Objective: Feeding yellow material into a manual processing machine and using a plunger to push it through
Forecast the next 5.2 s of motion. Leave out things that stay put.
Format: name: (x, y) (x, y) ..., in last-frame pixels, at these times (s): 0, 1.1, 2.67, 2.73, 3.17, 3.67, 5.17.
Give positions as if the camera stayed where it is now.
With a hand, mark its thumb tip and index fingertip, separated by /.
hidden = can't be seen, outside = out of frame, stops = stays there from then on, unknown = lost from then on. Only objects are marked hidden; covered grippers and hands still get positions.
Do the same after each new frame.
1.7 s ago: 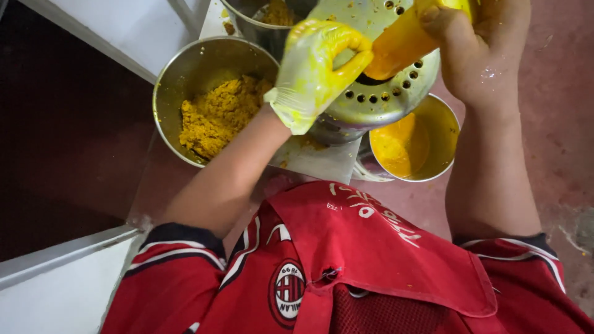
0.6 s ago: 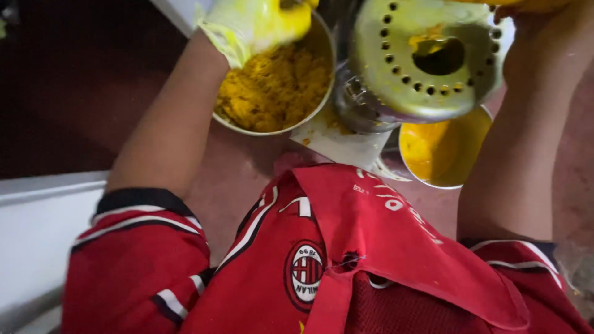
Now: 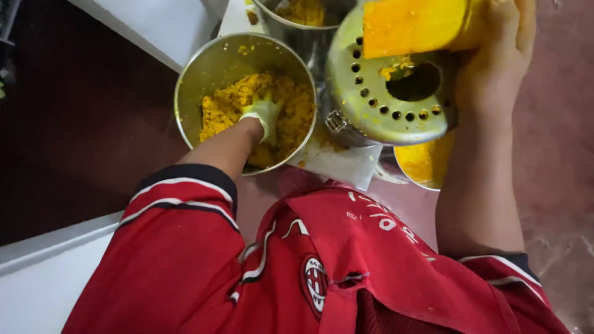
yellow-orange plastic plunger: (422, 26) (424, 41) (499, 29) (499, 26) (498, 27) (502, 34) (497, 22)
handful of yellow pulp: hidden hidden hidden (437, 48) (436, 68) (430, 56) (433, 78)
left hand: (270, 145)/(288, 99) (277, 141)/(279, 85) unknown
right hand: (497, 4)/outside (501, 10)/(495, 26) (544, 5)/(541, 5) (543, 6)/(544, 6) (553, 8)/(539, 13) (545, 11)/(534, 26) outside/(529, 26)

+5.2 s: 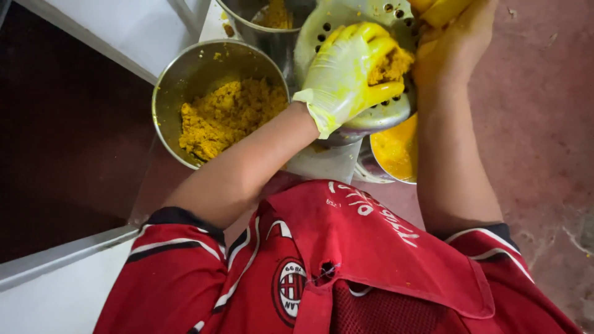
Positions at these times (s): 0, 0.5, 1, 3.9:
handful of yellow pulp: (392, 65) (377, 58) hidden hidden
left hand: (398, 90)/(392, 48) (397, 98)/(362, 33) (397, 70)/(391, 64) (347, 87)/(338, 71)
right hand: outside/(468, 11) outside outside unknown

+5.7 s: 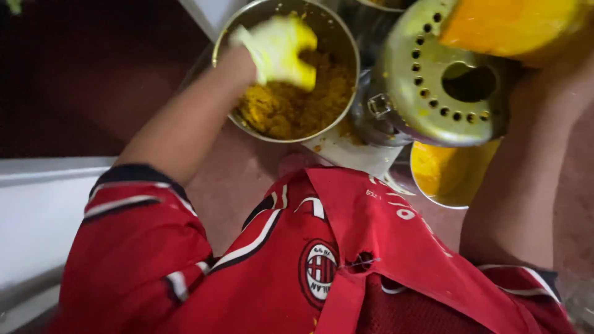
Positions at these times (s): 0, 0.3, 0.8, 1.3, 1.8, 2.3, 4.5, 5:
yellow-orange plastic plunger: (510, 26) (500, 30) (501, 33) (492, 41) (499, 31) (497, 42) hidden hidden
handful of yellow pulp: hidden hidden hidden hidden hidden (304, 64) (480, 56) (473, 83)
left hand: (310, 82)/(313, 50) (302, 113)/(311, 58) (290, 84)/(294, 67) (310, 88)/(289, 54) (301, 93)/(309, 74) (289, 79)/(313, 75) (472, 115)/outside (476, 106)/(510, 55)
right hand: (586, 16)/outside (575, 11)/(547, 4) (581, 9)/(559, 19) (545, 37)/(524, 19) outside/(565, 19) (573, 6)/(568, 27) unknown

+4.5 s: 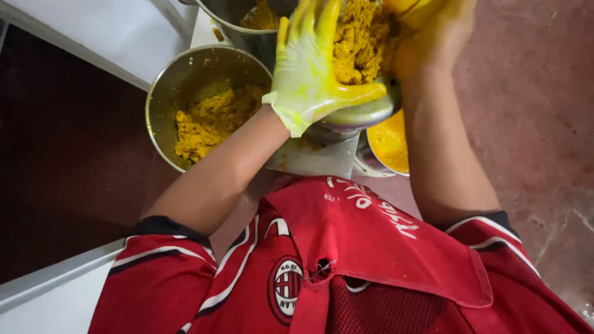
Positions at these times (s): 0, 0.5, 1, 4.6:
handful of yellow pulp: (359, 45) (364, 70) (365, 61) hidden
left hand: (381, 97)/outside (377, 89)/(382, 35) (384, 100)/(372, 47) (313, 37)/(323, 32)

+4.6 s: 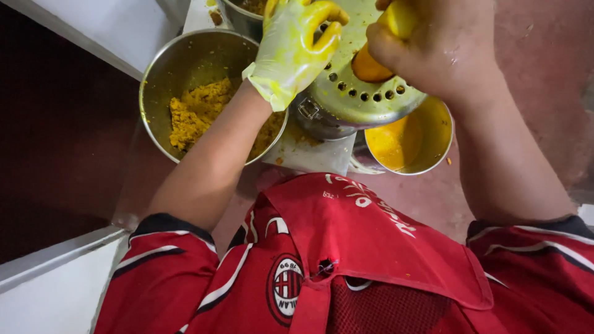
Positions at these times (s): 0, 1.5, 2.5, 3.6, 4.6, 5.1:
yellow-orange plastic plunger: hidden (375, 57) outside (375, 22) outside (376, 11)
left hand: (335, 30)/(345, 26) outside (273, 37)/(256, 23) (261, 106)/(269, 88) (251, 85)/(245, 83) (263, 101)/(259, 101)

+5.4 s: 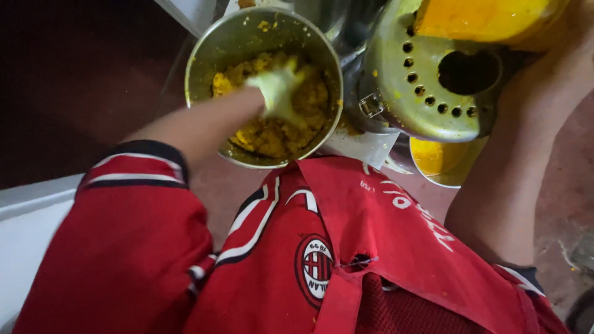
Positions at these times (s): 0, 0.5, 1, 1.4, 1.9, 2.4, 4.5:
yellow-orange plastic plunger: (487, 19) outside (549, 21) (556, 25) (583, 23) (591, 18) (526, 8)
handful of yellow pulp: hidden hidden (281, 71) (301, 25) (391, 36) (514, 51) (456, 61)
left hand: (302, 128)/(308, 64) (309, 93)/(313, 74) (286, 97)/(287, 77) (304, 94)/(317, 61) unknown
right hand: outside/(558, 8) outside outside outside outside outside outside

